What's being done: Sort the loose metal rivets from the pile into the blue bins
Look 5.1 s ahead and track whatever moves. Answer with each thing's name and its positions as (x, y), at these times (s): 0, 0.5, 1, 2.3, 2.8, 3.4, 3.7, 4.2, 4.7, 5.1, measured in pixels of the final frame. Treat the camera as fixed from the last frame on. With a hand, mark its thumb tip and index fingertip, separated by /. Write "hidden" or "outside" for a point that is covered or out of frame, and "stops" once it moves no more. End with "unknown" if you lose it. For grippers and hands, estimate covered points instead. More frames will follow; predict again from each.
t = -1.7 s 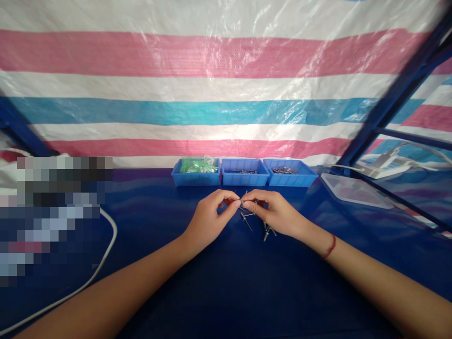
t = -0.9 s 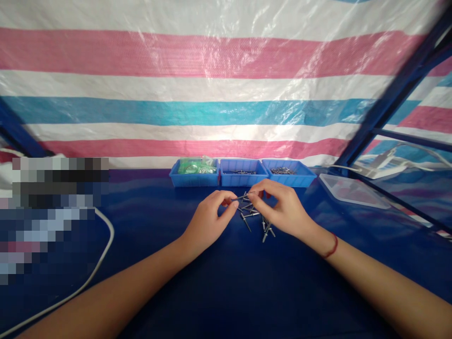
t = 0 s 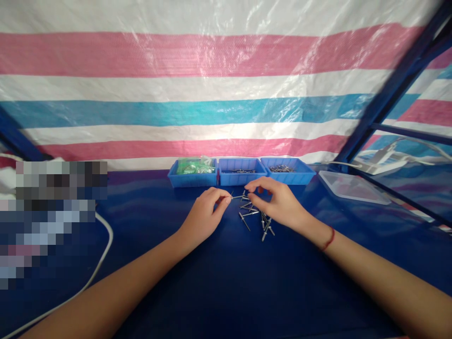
silver metal rivet: hidden hidden hidden (238, 201) (238, 200) (233, 200) (243, 183) hidden hidden hidden
silver metal rivet: (244, 221) (244, 221) (244, 221) (244, 221) (244, 221) (244, 221) (244, 221) (250, 226) (233, 204) (233, 202)
left hand: (229, 199)/(232, 202) (230, 198)/(233, 202) (235, 203)/(237, 203) (232, 203)/(234, 204) (233, 203)/(237, 204) (233, 203)/(233, 204) (237, 208)/(238, 194) (243, 219)/(243, 223) (231, 204)/(234, 205) (233, 204)/(234, 205)
right hand: (252, 192)/(248, 189) (244, 199)/(243, 201) (245, 200)/(242, 203) (244, 206)/(240, 203) (243, 202)/(241, 205) (243, 202)/(240, 206) (249, 188)/(247, 195) (273, 171)/(272, 171) (241, 207)/(237, 210) (239, 205)/(235, 210)

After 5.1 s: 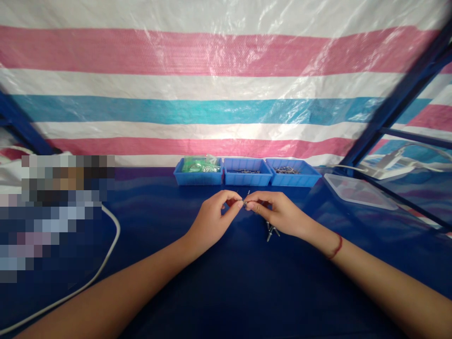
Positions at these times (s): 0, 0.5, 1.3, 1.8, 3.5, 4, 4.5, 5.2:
silver metal rivet: (244, 201) (246, 198) (300, 159) hidden hidden hidden hidden hidden
silver metal rivet: hidden hidden hidden (238, 193) (292, 155) hidden hidden hidden
left hand: (240, 203)/(242, 204) (239, 202)/(240, 203) (240, 201)/(245, 193) (233, 196)/(239, 196) unknown
right hand: (246, 205)/(242, 209) (248, 200)/(248, 202) (291, 161)/(292, 159) (267, 182)/(264, 179) (293, 161)/(292, 163) (304, 159)/(302, 157) (294, 165)/(292, 161) (266, 194)/(260, 198)

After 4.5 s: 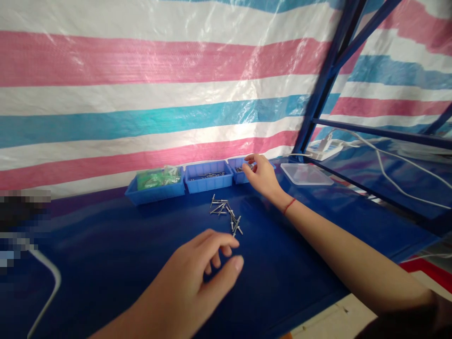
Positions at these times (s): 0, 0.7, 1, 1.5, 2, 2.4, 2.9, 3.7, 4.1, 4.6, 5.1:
silver metal rivet: hidden hidden hidden (209, 201) (207, 200) (202, 201) (237, 170) hidden hidden hidden hidden
silver metal rivet: hidden hidden hidden hidden hidden hidden hidden hidden (213, 213) (212, 204) (207, 200)
left hand: (224, 271)/(228, 256) (212, 214)/(217, 215) (209, 210)/(214, 212) (209, 207)/(211, 207) (208, 204)/(210, 203) (204, 202)/(205, 202) (204, 213)/(209, 208) (207, 213)/(209, 216) (209, 217)/(211, 216) (206, 205)/(209, 208) (203, 201)/(205, 202)
right hand: (245, 165)/(244, 161) (222, 199)/(218, 203) (215, 211)/(213, 212) (215, 201)/(212, 205) (210, 199)/(208, 201) (210, 200)/(209, 203) (237, 167)/(240, 176) (219, 213)/(217, 215) (221, 214)/(215, 215) (212, 209)/(208, 209) (208, 202)/(203, 205)

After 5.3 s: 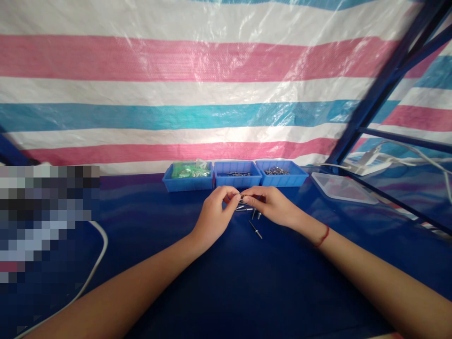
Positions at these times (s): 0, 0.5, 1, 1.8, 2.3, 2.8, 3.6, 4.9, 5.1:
silver metal rivet: hidden hidden hidden (242, 216) (242, 216) (242, 216) (248, 217) (241, 194) (242, 193)
left hand: (237, 196)/(239, 196) (237, 197)/(240, 198) (236, 208)/(237, 207) (240, 199)/(240, 194) (238, 195)/(240, 196) (236, 195)/(238, 196) (241, 213)/(244, 216) (237, 195)/(239, 195) (237, 196)/(239, 196)
right hand: (242, 199)/(236, 200) (246, 191)/(246, 195) (280, 168)/(281, 163) (243, 200)/(237, 204) (243, 200)/(239, 202) (247, 194)/(245, 196) (280, 169)/(280, 162) (246, 198)/(242, 201) (248, 193)/(245, 195)

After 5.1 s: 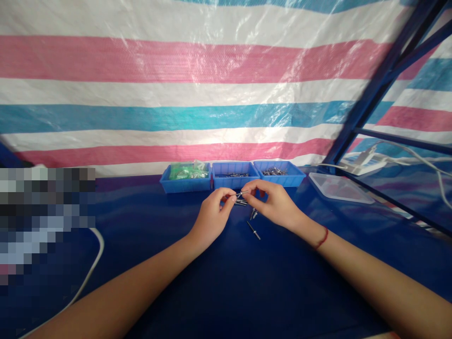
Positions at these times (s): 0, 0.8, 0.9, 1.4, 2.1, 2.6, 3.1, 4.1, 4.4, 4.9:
silver metal rivet: hidden hidden hidden (239, 205) (239, 195) (235, 198) (257, 176) hidden hidden hidden
left hand: (234, 197)/(237, 197) (236, 208)/(242, 201) (236, 208)/(241, 204) (234, 204)/(238, 208) (236, 197)/(241, 198) (237, 200)/(238, 200) (235, 206)/(235, 199) (237, 199)/(237, 195) (237, 197)/(238, 198) (235, 196)/(237, 195)
right hand: (245, 194)/(243, 196) (279, 165)/(279, 159) (276, 169)/(277, 160) (251, 193)/(247, 193) (243, 197)/(241, 201) (245, 196)/(242, 200) (260, 175)/(259, 182) (241, 202)/(237, 205) (240, 202)/(237, 207) (242, 198)/(241, 201)

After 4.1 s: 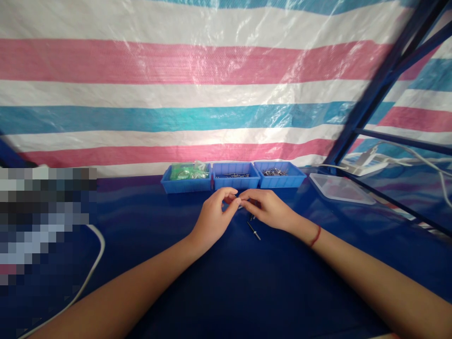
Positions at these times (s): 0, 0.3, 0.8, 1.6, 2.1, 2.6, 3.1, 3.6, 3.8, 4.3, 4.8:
silver metal rivet: (239, 200) (240, 199) (239, 195) (279, 159) hidden hidden hidden hidden hidden hidden hidden
silver metal rivet: hidden hidden hidden (243, 202) (239, 196) (240, 198) (239, 196) (239, 193) (241, 192) (245, 188) hidden
left hand: (237, 200)/(238, 195) (237, 198)/(238, 199) (235, 196)/(237, 196) (235, 207)/(232, 204) (232, 198)/(234, 202) (237, 197)/(238, 195) (237, 196)/(237, 198) (236, 195)/(237, 196) (236, 196)/(237, 196) (238, 198)/(240, 193) (240, 212)/(246, 212)
right hand: (241, 203)/(237, 206) (240, 203)/(237, 208) (242, 198)/(242, 202) (284, 162)/(282, 161) (247, 195)/(243, 193) (241, 201)/(238, 206) (239, 202)/(239, 208) (243, 195)/(241, 197) (245, 192)/(241, 192) (253, 183)/(251, 185) (277, 171)/(275, 165)

